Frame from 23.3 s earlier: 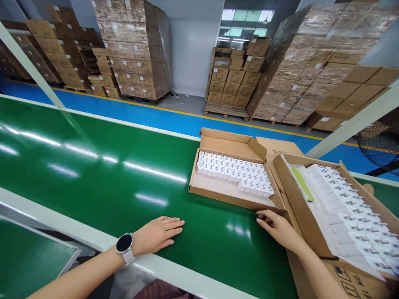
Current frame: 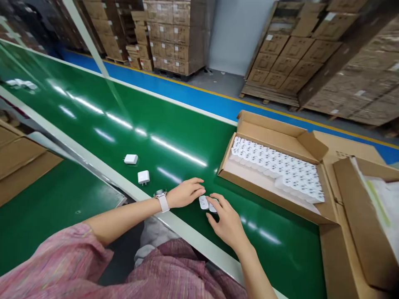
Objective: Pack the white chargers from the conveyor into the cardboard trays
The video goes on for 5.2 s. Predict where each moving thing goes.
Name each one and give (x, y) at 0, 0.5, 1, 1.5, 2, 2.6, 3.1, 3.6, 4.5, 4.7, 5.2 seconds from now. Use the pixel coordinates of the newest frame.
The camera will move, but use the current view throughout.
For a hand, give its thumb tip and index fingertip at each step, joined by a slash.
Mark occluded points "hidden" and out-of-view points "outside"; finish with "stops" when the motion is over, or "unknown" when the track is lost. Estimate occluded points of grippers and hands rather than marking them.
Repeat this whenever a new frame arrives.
white charger: (204, 202) (205, 208) (214, 213) (206, 207) hidden hidden hidden (225, 237) (225, 237) (239, 236) (275, 235)
white charger: (213, 207) (217, 212) (215, 213) (213, 215) hidden hidden hidden (247, 240) hidden hidden (259, 247)
white charger: (143, 177) (163, 185) (188, 195) (198, 204) (208, 213) (209, 214) (210, 220) (214, 231) (214, 231) (231, 231) (302, 222)
white charger: (131, 159) (131, 159) (131, 159) (131, 159) (166, 184) (199, 208) (207, 215) (220, 223) (220, 223) (239, 238) (278, 221)
left hand: (202, 189)/(203, 192) (161, 185)/(161, 182) (194, 186)/(188, 196) (201, 219)/(206, 206) (162, 183)/(168, 177) (197, 218)/(203, 205) (196, 226)/(209, 204) (202, 218)/(208, 207) (205, 227)/(209, 207) (201, 226)/(206, 207) (199, 221)/(203, 208)
right hand: (211, 213)/(205, 200) (213, 216)/(209, 203) (221, 223)/(214, 211) (205, 215)/(207, 202) (208, 221)/(209, 204) (208, 221)/(208, 210) (204, 224)/(210, 207) (153, 269)/(162, 223) (240, 248)/(254, 226) (238, 247)/(248, 231) (289, 226)/(265, 222)

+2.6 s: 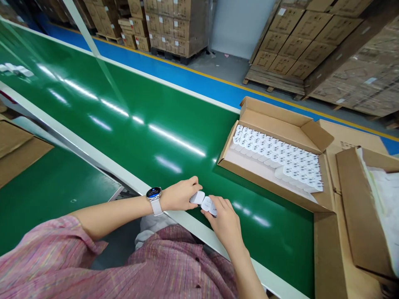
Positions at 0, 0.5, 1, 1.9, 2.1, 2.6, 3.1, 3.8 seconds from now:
white charger: hidden hidden (225, 227) (225, 227) (239, 227) (277, 226) (290, 209) (266, 159)
white charger: hidden hidden (243, 227) hidden hidden (255, 233) (255, 211) (254, 157)
white charger: (207, 203) (209, 210) (214, 223) (214, 223) (232, 223) hidden (328, 208) (276, 159)
white charger: (198, 198) (205, 203) (217, 211) (217, 211) (236, 225) (276, 210) (285, 195) hidden
left hand: (195, 206)/(201, 194) (194, 213)/(207, 193) (199, 206)/(206, 196) (202, 215)/(207, 196) (199, 214)/(204, 196) (196, 209)/(201, 196) (197, 212)/(203, 201) (197, 215)/(206, 204)
right hand: (205, 209)/(206, 199) (201, 212)/(208, 196) (151, 254)/(160, 212) (236, 233)/(251, 214) (234, 233)/(244, 219) (286, 215)/(262, 210) (303, 201)/(277, 191) (260, 166)/(269, 157)

